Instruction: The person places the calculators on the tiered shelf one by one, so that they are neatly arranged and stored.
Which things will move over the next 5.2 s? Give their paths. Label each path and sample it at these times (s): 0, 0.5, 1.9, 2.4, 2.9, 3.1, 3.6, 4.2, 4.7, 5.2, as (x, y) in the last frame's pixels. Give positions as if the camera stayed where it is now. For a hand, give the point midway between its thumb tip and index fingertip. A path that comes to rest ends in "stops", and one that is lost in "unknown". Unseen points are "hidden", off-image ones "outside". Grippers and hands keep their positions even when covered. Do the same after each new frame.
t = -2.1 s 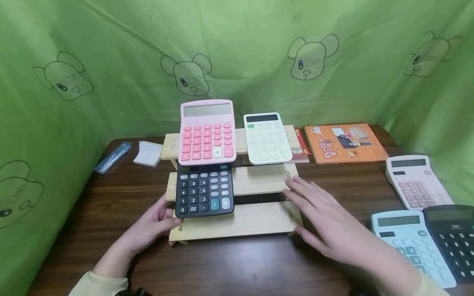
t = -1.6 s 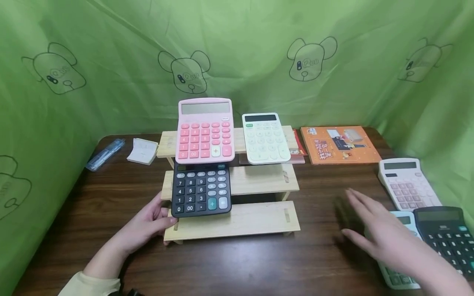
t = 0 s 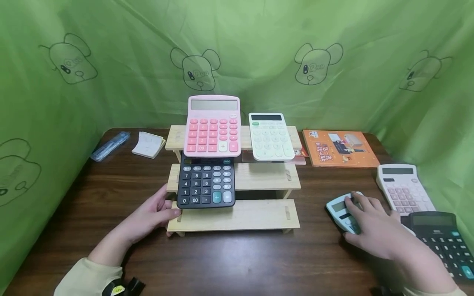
light blue calculator: (363, 224) (339, 206) (302, 194) (292, 195) (269, 186) (265, 184) (265, 184) (266, 183) (265, 178) (264, 177)
right hand: (344, 218) (321, 202) (283, 197) (273, 212) (268, 205) (268, 205) (271, 207) (277, 202) (271, 197) (270, 194)

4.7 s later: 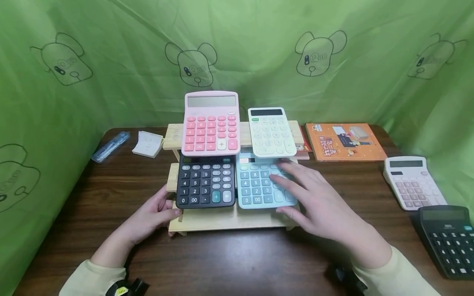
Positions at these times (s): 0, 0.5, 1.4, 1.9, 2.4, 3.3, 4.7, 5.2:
white calculator with pale pink keys: (414, 183) (414, 183) (414, 183) (414, 183) (414, 183) (414, 183) (412, 182) (404, 181)
right hand: (273, 196) (271, 193) (271, 192) (271, 192) (277, 195) (371, 150) (395, 162) (387, 161)

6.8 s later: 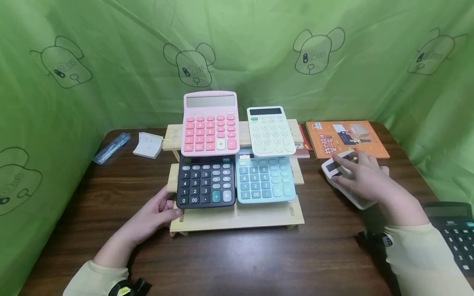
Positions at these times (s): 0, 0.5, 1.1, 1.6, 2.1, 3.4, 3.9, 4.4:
white calculator with pale pink keys: (356, 180) (354, 177) (342, 182) (336, 187) (332, 189) (325, 226) (319, 232) (311, 236)
right hand: (332, 166) (330, 168) (318, 177) (308, 182) (306, 182) (303, 220) (296, 232) (288, 236)

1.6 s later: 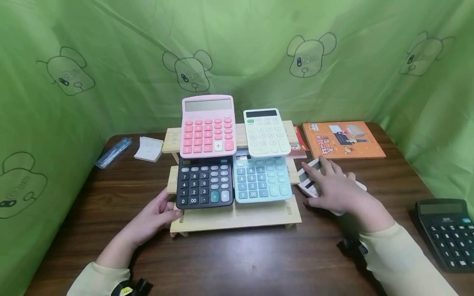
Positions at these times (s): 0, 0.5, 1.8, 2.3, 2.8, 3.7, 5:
white calculator with pale pink keys: (331, 186) (328, 188) (320, 222) (314, 229) (306, 232) (297, 231) (252, 226)
right hand: (304, 182) (303, 181) (299, 218) (292, 229) (285, 233) (275, 235) (256, 241)

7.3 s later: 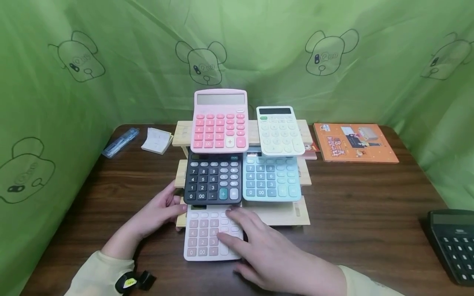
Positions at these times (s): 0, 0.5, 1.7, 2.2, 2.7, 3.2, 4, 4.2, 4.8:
black calculator: (459, 246) (459, 246) (459, 246) (459, 240) (443, 238) (411, 227) (356, 211) (348, 210) (320, 219)
right hand: (224, 258) (269, 259) (408, 211) (447, 239) (437, 226) (403, 218) (347, 208) (338, 211) (309, 228)

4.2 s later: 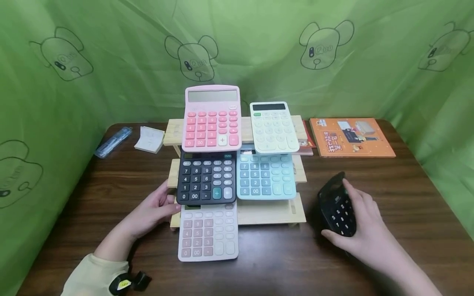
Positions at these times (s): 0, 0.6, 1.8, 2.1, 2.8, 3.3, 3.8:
black calculator: (341, 214) (313, 223) (282, 244) (273, 239) (266, 226) stops
right hand: (334, 208) (305, 226) (288, 250) (281, 248) (266, 239) stops

